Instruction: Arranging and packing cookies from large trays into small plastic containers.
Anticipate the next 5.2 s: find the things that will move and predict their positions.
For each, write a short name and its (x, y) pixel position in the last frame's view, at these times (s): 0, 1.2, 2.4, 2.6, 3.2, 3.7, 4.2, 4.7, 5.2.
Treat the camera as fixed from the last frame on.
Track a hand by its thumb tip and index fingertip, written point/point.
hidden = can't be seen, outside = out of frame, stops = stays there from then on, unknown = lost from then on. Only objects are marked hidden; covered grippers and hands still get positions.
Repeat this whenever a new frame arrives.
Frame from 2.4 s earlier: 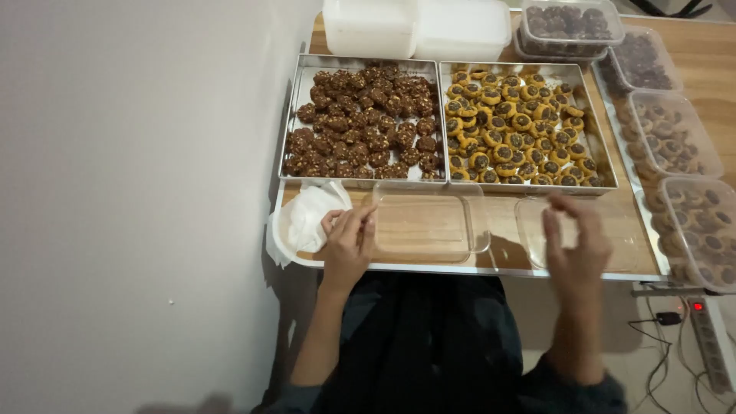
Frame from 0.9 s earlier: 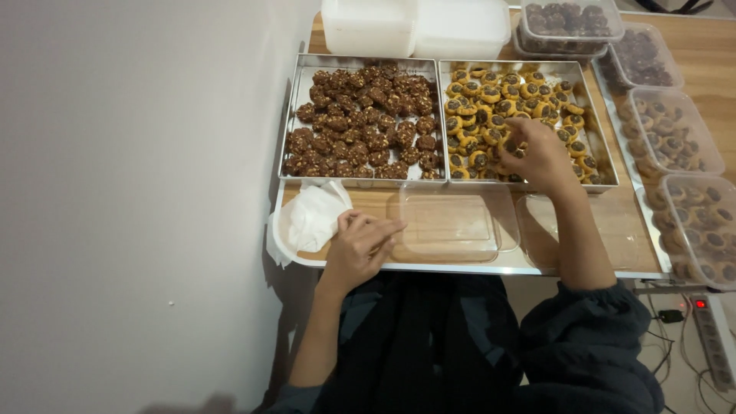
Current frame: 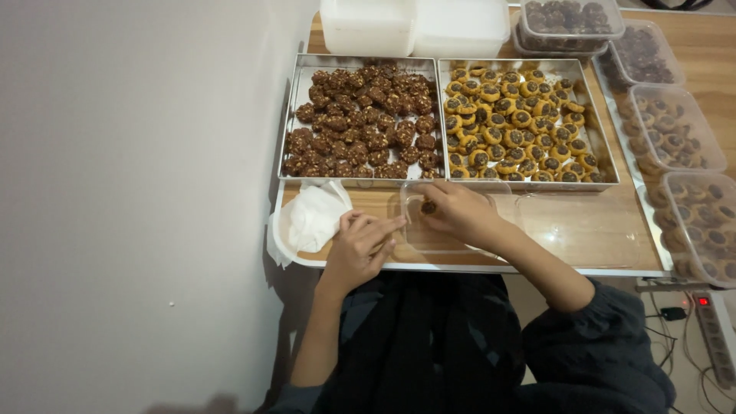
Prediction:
yellow chocolate thumbprint cookie: (429, 207) (414, 204) (419, 204) (419, 204) hidden hidden hidden hidden hidden
yellow chocolate thumbprint cookie: hidden hidden (515, 141) (518, 139) (483, 159) (469, 201) (462, 207) (445, 206) (441, 208)
left hand: (396, 238)/(402, 223) (396, 240)/(404, 224) (397, 239)/(406, 220) (395, 229)/(405, 211) (465, 181)/(470, 152) (472, 215)/(474, 181) (458, 217)/(464, 189) (446, 221)/(441, 190) (441, 228)/(436, 199)
right hand: (425, 220)/(414, 192) (429, 215)/(424, 204) (509, 154)/(526, 134) (509, 150)/(526, 133) (485, 180)/(483, 131) (487, 211)/(459, 150) (484, 215)/(453, 150) (494, 156)/(494, 113) (495, 150)/(496, 114)

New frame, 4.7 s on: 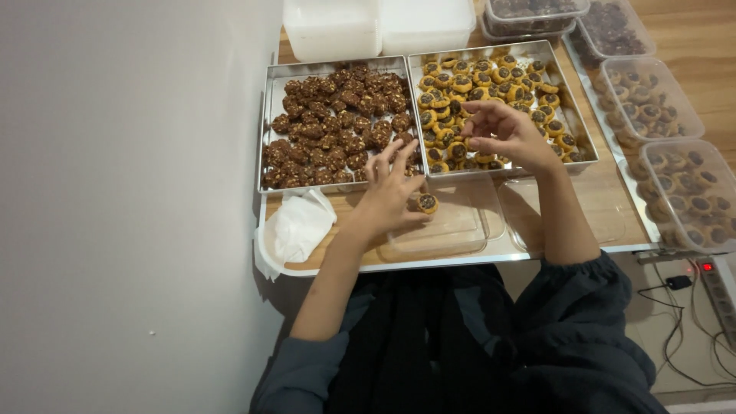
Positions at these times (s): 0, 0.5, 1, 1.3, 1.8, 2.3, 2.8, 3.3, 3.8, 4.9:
yellow chocolate thumbprint cookie: hidden hidden hidden hidden hidden hidden (471, 127) (459, 150) (448, 193) (441, 197)
right hand: (469, 149)/(463, 106) (469, 143)/(466, 107) (475, 128)/(478, 103) (477, 128)/(482, 105) (476, 131)/(481, 107) (468, 143)/(479, 109) (466, 142)/(476, 108) (467, 163)/(461, 112) (461, 203)/(430, 159) (455, 205)/(434, 173)

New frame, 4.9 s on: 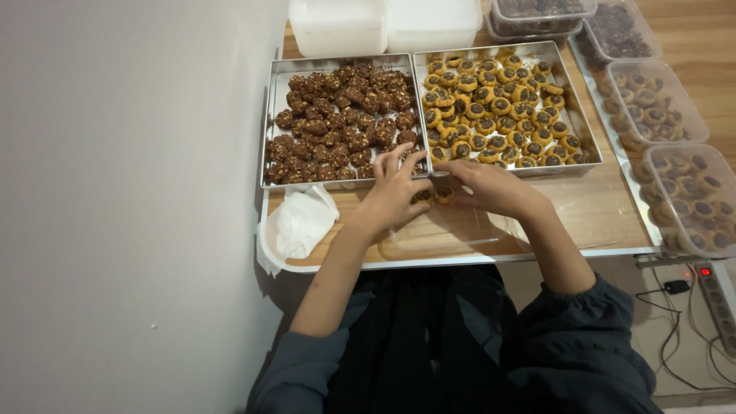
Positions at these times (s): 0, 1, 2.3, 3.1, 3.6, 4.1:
right hand: (459, 202)/(438, 170) (465, 105)/(474, 83) (477, 196)/(467, 170) (481, 196)/(475, 163) (473, 206)/(469, 165) (457, 206)/(446, 168)

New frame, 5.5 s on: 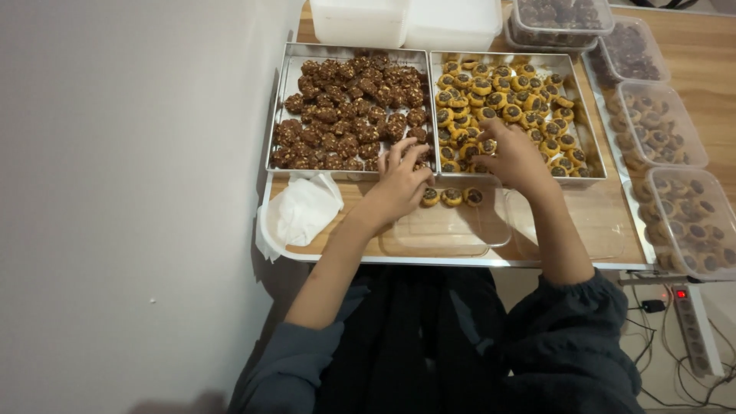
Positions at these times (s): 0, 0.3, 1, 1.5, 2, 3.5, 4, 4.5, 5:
yellow chocolate thumbprint cookie: hidden hidden (433, 209) (409, 216) stops
left hand: (424, 183)/(426, 183) (422, 179)/(428, 182) (411, 170)/(418, 181) stops
right hand: (476, 166)/(482, 129) (474, 169)/(475, 133) (439, 224)/(435, 190) (425, 232)/(426, 207) (421, 228)/(424, 212) (467, 144)/(466, 117) (446, 220)/(445, 200) (449, 221)/(443, 205) (441, 230)/(439, 207)

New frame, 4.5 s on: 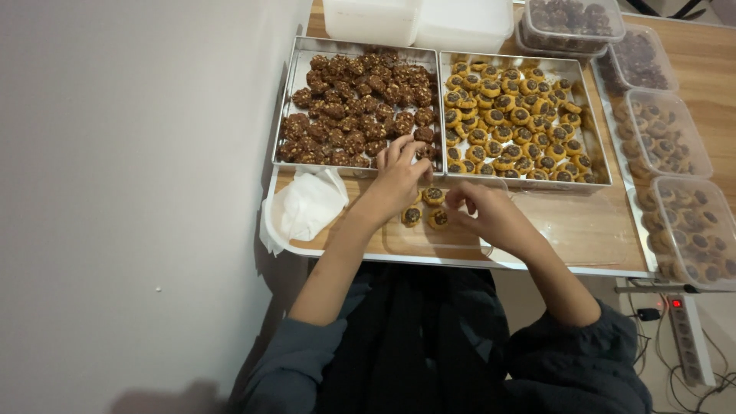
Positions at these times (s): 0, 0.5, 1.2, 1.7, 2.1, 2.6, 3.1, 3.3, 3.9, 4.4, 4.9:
yellow chocolate thumbprint cookie: hidden hidden hidden hidden hidden (498, 114) (508, 104) (504, 124) (462, 218) stops
left hand: (415, 172)/(424, 181) (415, 170)/(424, 182) (413, 173)/(423, 185) (409, 175)/(422, 192) (415, 176)/(421, 197) (420, 178)/(422, 198) (418, 191)/(436, 199) (420, 188)/(436, 197) (420, 181)/(429, 200) (425, 198)/(436, 212) (425, 202)/(439, 214)
right hand: (454, 222)/(448, 206) (445, 231)/(444, 208) (438, 226)/(435, 198) (512, 138)/(526, 114) (500, 119)/(508, 94) (497, 130)/(495, 103) (499, 120)/(506, 81) (497, 139)/(509, 89) (456, 238)/(466, 208) (454, 238)/(464, 210) (462, 235)/(468, 211)

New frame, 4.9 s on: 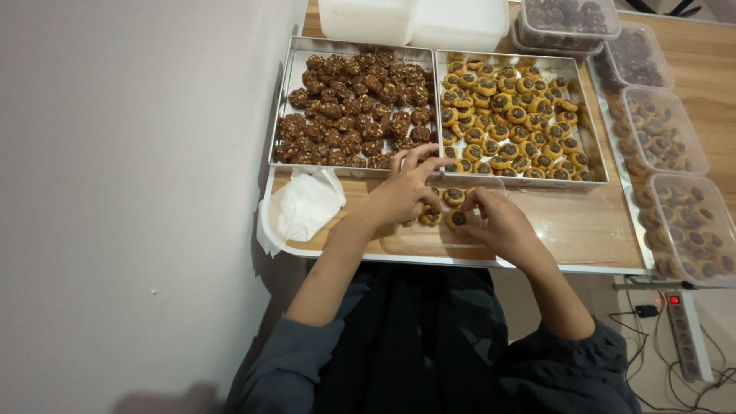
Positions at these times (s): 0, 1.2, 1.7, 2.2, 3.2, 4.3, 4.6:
left hand: (424, 201)/(438, 213) (427, 204)/(428, 219) (425, 203)/(435, 221) (430, 178)/(432, 193) (423, 182)/(431, 196) (426, 174)/(430, 191) (422, 174)/(430, 189)
right hand: (460, 235)/(466, 210) (488, 203)/(492, 183) (520, 176)/(530, 163) (484, 141)/(500, 124) (458, 103)/(474, 92) (486, 227)/(480, 201) (487, 228)/(485, 201)

